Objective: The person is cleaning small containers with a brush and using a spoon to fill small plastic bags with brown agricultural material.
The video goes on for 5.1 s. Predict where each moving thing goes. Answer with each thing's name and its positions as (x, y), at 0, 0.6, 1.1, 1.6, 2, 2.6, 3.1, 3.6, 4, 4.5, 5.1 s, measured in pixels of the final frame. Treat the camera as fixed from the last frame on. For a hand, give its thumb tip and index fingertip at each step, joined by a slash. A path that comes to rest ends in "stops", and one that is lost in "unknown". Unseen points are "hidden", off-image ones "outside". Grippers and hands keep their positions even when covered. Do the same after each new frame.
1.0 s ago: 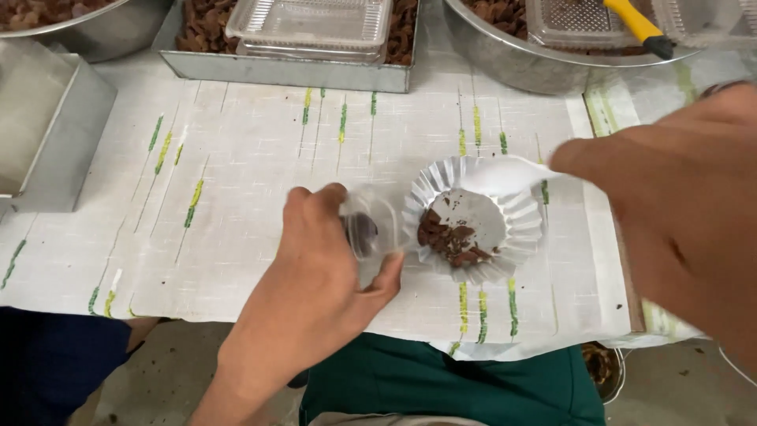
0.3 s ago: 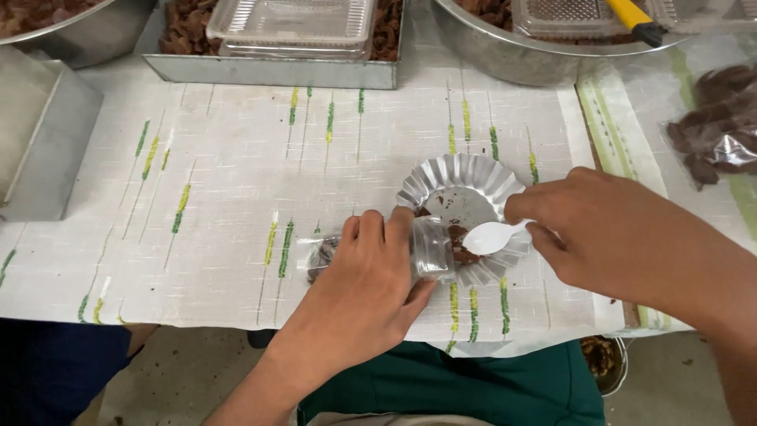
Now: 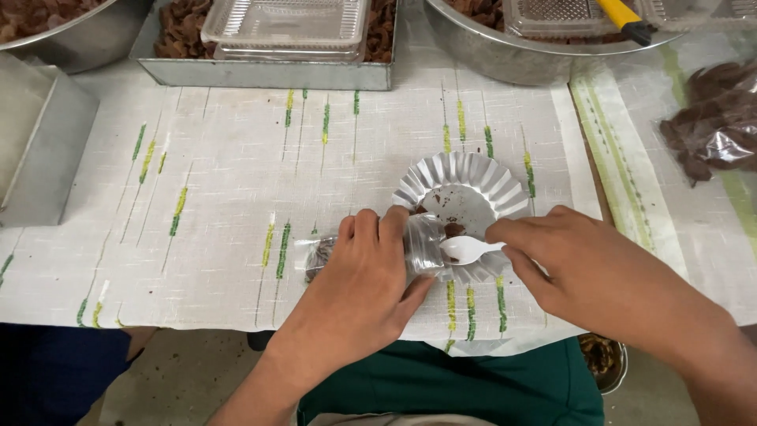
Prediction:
small clear plastic bag: (376, 251) (362, 225) (361, 231) (350, 220) (348, 227) (360, 228) (350, 228) (351, 238) (346, 232) (353, 229) (344, 234)
white plastic spoon: (478, 248) (509, 224) (457, 239) (454, 240) (450, 252) (424, 212) (475, 194) (449, 220) (453, 240) (467, 213) (488, 190)
left hand: (435, 276)/(407, 226) (398, 250)/(349, 233) (407, 247)/(376, 202) (390, 233)/(351, 186) (391, 235)/(353, 197) (388, 249)/(353, 205) (384, 247)/(351, 227) (397, 248)/(366, 206) (395, 245)/(365, 199) (390, 249)/(357, 203) (368, 252)/(340, 224)
right hand: (506, 258)/(485, 244) (539, 247)/(521, 221) (489, 267)/(463, 237) (502, 280)/(460, 241) (482, 277)/(453, 247) (465, 250)/(437, 213) (510, 219)/(488, 189) (493, 243)/(460, 212) (495, 275)/(468, 237) (506, 243)/(481, 208) (541, 224)/(512, 183)

